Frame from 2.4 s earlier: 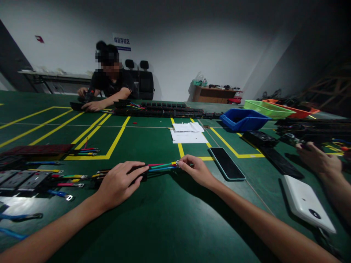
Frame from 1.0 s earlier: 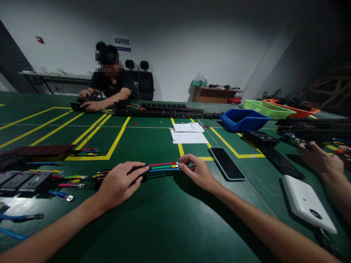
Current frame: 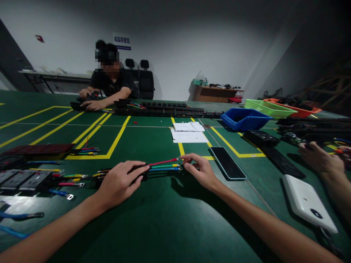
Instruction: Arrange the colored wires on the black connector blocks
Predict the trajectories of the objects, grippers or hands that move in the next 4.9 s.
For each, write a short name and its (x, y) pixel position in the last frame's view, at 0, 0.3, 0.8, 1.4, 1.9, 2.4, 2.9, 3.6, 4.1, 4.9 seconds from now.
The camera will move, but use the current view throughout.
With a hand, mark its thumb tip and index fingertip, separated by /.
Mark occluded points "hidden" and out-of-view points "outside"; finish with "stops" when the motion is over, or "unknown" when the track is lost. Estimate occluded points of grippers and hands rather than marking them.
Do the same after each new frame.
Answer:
right hand: (185, 163)/(179, 160) (185, 162)/(180, 164) (183, 163)/(178, 165) (184, 163)/(180, 163) (183, 163)/(180, 163) (183, 164)/(180, 163) (183, 163)/(179, 161) (185, 162)/(182, 168) (183, 163)/(180, 167) (186, 161)/(181, 163)

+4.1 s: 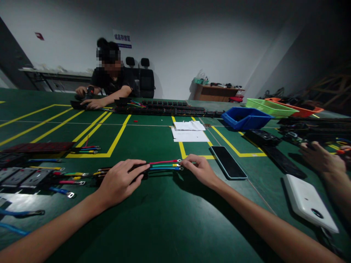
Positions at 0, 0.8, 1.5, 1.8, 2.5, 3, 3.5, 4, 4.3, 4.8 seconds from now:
right hand: (184, 162)/(180, 166) (186, 160)/(182, 162) (183, 162)/(180, 167) (183, 163)/(179, 168) (184, 164)/(178, 158) (185, 162)/(182, 170) (185, 161)/(181, 167) (184, 161)/(178, 163) (186, 158)/(182, 163) (190, 157)/(185, 167)

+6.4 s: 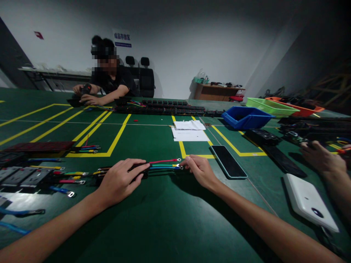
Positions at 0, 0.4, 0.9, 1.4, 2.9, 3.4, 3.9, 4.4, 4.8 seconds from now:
right hand: (186, 157)/(180, 167) (186, 158)/(182, 170) (184, 158)/(180, 167) (185, 159)/(181, 165) (183, 159)/(179, 166) (183, 160)/(182, 171) (186, 162)/(181, 168) (185, 161)/(180, 161) (179, 163)/(178, 162)

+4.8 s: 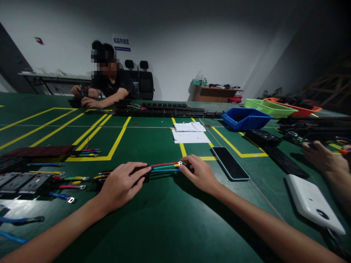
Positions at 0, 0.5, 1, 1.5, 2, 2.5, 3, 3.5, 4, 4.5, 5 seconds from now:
right hand: (180, 166)/(179, 165) (182, 167)/(181, 166) (183, 168)/(182, 166) (184, 170)/(180, 169) (179, 168)/(184, 173) (179, 167)/(180, 166) (181, 168)/(179, 164) (181, 167)/(180, 166) (182, 167)/(182, 167) (181, 167)/(183, 168) (181, 169)/(180, 164)

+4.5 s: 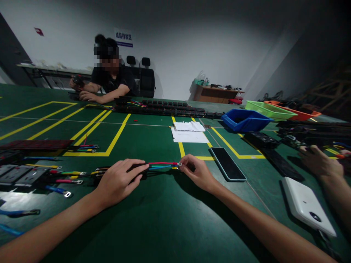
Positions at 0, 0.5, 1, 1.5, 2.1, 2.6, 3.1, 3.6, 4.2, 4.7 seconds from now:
right hand: (179, 166)/(181, 167) (179, 168)/(178, 163) (181, 168)/(178, 162) (185, 165)/(183, 161) (189, 163)/(184, 162) (184, 167)/(179, 168) (181, 166)/(178, 166) (183, 167)/(181, 164) stops

